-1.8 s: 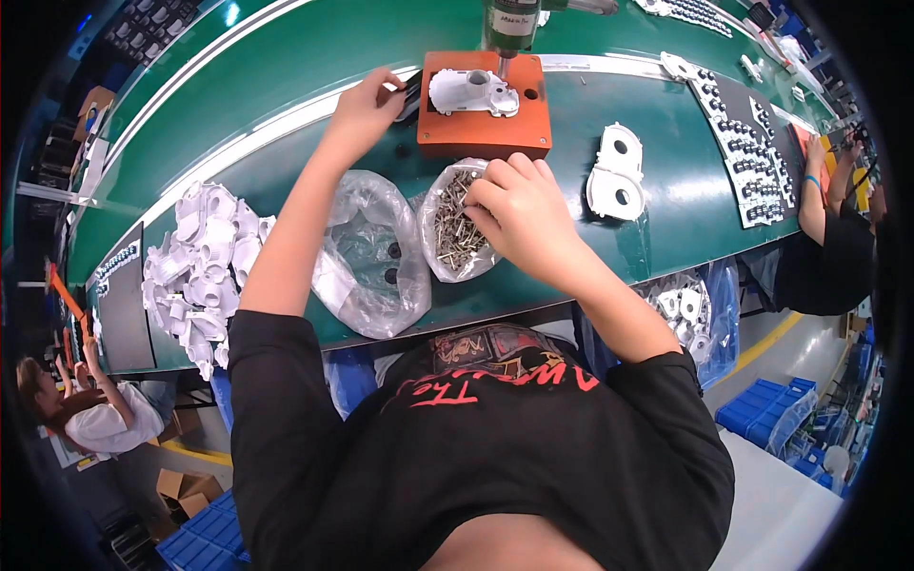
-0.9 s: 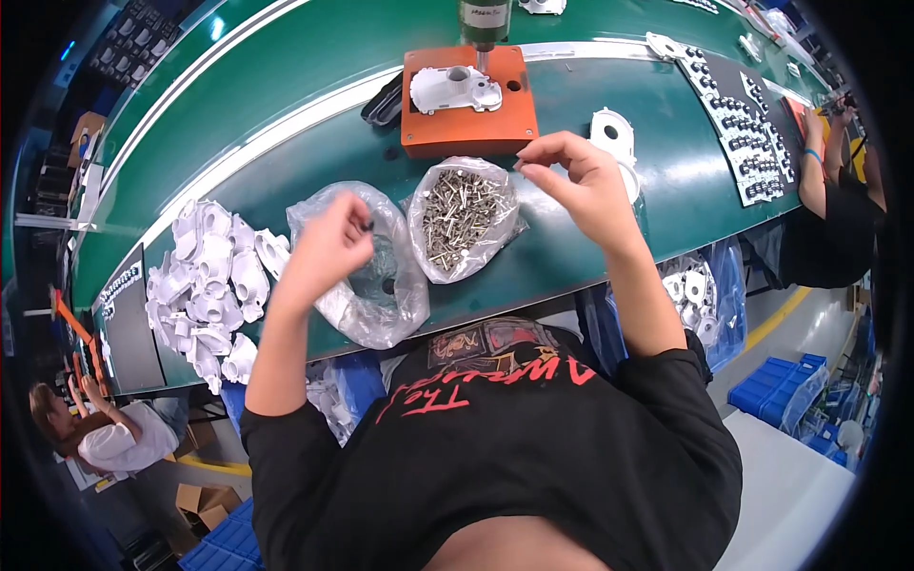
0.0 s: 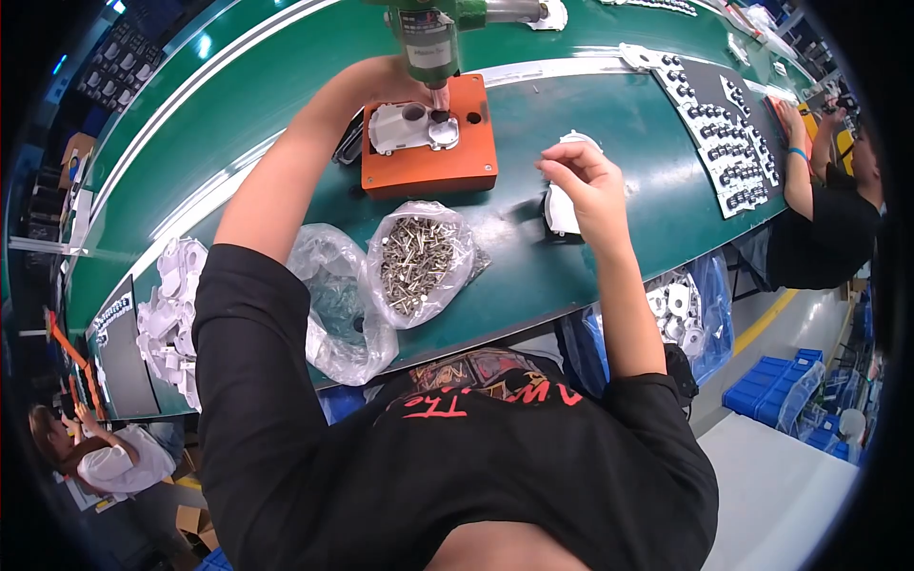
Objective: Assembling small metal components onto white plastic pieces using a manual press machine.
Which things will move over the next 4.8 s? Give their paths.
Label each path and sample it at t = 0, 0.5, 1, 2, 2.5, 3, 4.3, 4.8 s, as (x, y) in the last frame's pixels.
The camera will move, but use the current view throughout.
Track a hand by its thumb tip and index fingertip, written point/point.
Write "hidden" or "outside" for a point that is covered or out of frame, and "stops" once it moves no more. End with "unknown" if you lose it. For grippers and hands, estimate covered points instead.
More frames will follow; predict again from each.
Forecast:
white plastic housing assembly: (411, 128) (411, 128) (416, 124) (419, 122) (422, 123) (418, 122) (316, 80) (341, 20)
white plastic cover plate: (561, 210) (561, 210) (561, 210) (561, 210) (561, 210) (561, 210) (569, 208) (571, 226)
small metal pin: (540, 160) (449, 103) (449, 105) (453, 105) (453, 105) (453, 105) hidden hidden
left hand: (436, 104)/(438, 101) (410, 95)/(409, 83) (433, 165)/(426, 129) (441, 180)/(422, 137) (444, 179)/(424, 134) (446, 180)/(427, 130) (365, 88)/(331, 75) (265, 281)/(241, 267)
right hand: (545, 163)/(544, 153) (456, 103)/(457, 98) (449, 104)/(456, 98) (465, 130)/(452, 111) (487, 125)/(478, 107) unknown

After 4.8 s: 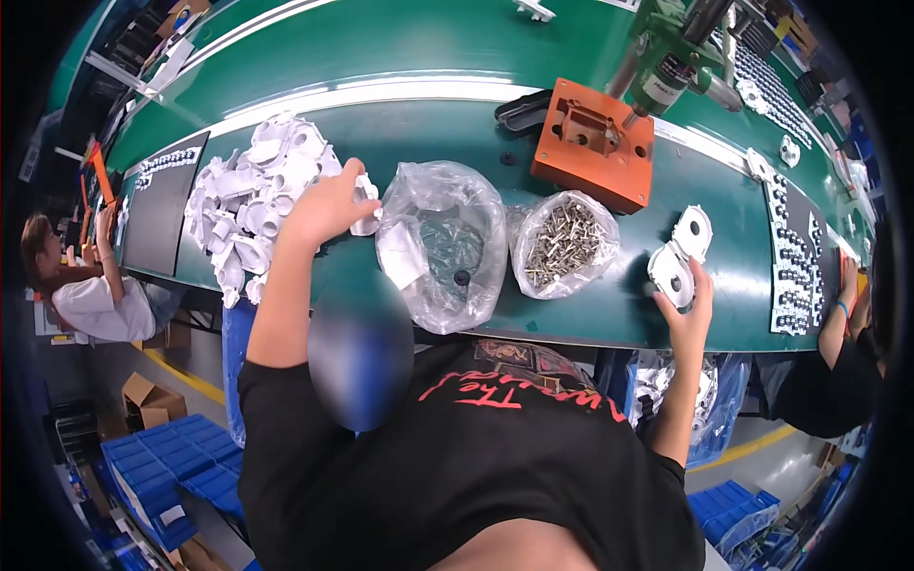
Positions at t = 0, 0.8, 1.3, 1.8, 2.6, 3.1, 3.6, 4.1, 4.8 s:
white plastic housing with spout: (363, 204) (597, 251) (588, 244) (581, 240) (579, 194) (570, 127) (600, 130) stops
white plastic cover plate: (671, 277) (624, 269) (604, 256) (604, 251) (589, 209) (573, 140) hidden hidden hidden
left hand: (373, 194)/(349, 171) (572, 285)/(565, 203) (573, 237)/(569, 200) (582, 223)/(581, 197) (544, 224)/(535, 201) (552, 125)/(540, 117) (579, 137)/(578, 130) (580, 144)/(580, 136) (457, 282)/(468, 272)
right hand: (662, 295)/(693, 255) (575, 329)/(609, 188) (571, 295)/(604, 176) (582, 275)/(597, 185) (596, 233)/(610, 171) (601, 252)/(610, 228) (559, 258)/(556, 239) (543, 237)/(544, 225) (629, 240)/(629, 235)

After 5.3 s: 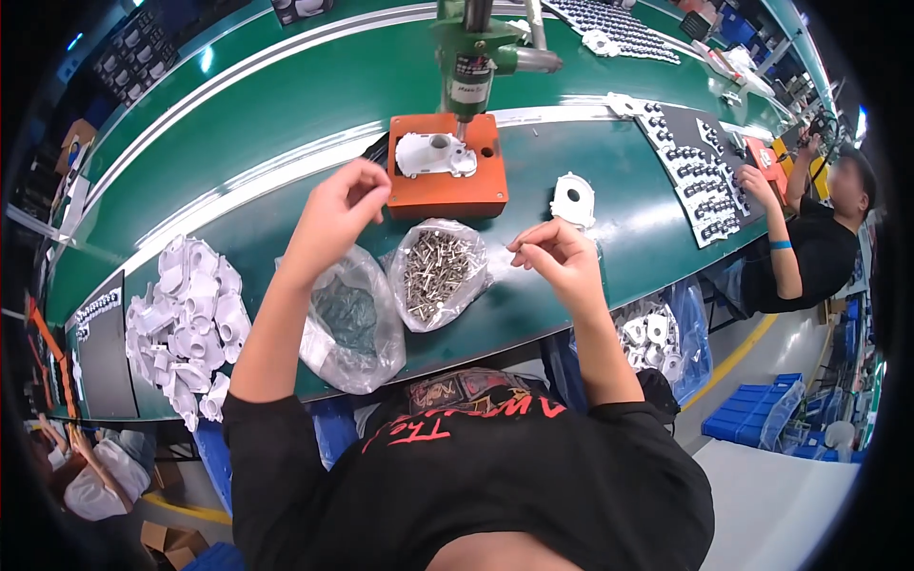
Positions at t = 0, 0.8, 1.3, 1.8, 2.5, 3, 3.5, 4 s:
small metal pin: (511, 251) (544, 245) (508, 171) (461, 141) (461, 141) (461, 141) (461, 141) hidden
press lever with red knob: (536, 23) (536, 23) (536, 23) (536, 23) (536, 23) (536, 23) outside (565, 119)
left hand: (386, 195)/(383, 189) (447, 137)/(449, 134) (432, 147)/(429, 129) (456, 208)/(444, 158) (457, 208)/(441, 162) (459, 208)/(444, 166) (460, 211)/(446, 167) (458, 204)/(441, 155)
right hand: (525, 246)/(524, 243) (552, 244)/(551, 240) (509, 179)/(507, 176) (463, 143)/(468, 140) (471, 167)/(466, 154) outside outside (516, 225)/(530, 198)

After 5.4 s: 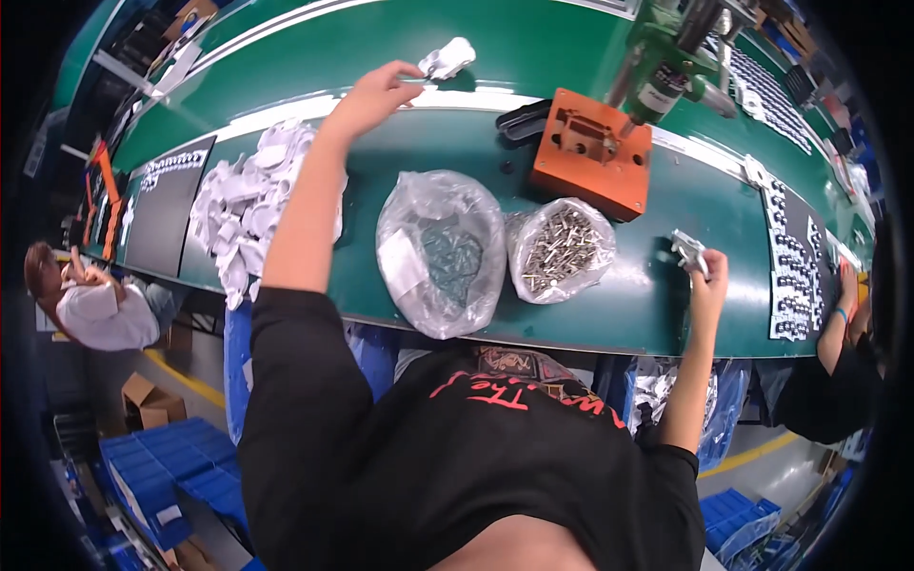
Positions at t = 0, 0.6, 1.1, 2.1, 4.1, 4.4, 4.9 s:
white plastic cover plate: (690, 253) (676, 241) (649, 238) (589, 245) hidden hidden hidden
white plastic housing with spout: hidden (295, 171) (412, 144) (567, 240) (590, 140) stops
clear plastic bag of black caps: (443, 253) (443, 253) (443, 253) (443, 253) (443, 253) (434, 232) (455, 234)
left hand: (416, 94)/(413, 79) (288, 176)/(290, 166) (365, 141)/(386, 128) (561, 239)/(570, 233) (494, 200)/(496, 184) (417, 265)/(405, 256) (428, 265)/(435, 247)
right hand: (693, 267)/(699, 250) (700, 242)/(699, 224) (684, 216)/(649, 195) (607, 219)/(586, 187) (561, 243)/(566, 234) (573, 231)/(580, 226) (587, 238)/(592, 229)

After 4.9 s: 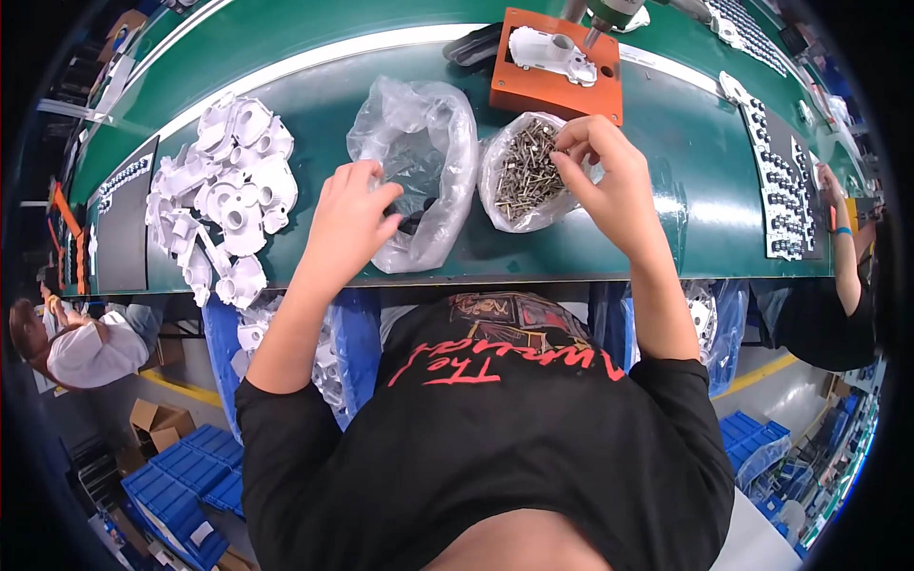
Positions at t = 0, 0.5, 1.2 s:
left hand: (391, 214)/(395, 192) (398, 229)/(392, 218) (460, 65)/(456, 60)
right hand: (563, 157)/(567, 145) (568, 150)/(564, 136) (587, 159)/(595, 142)

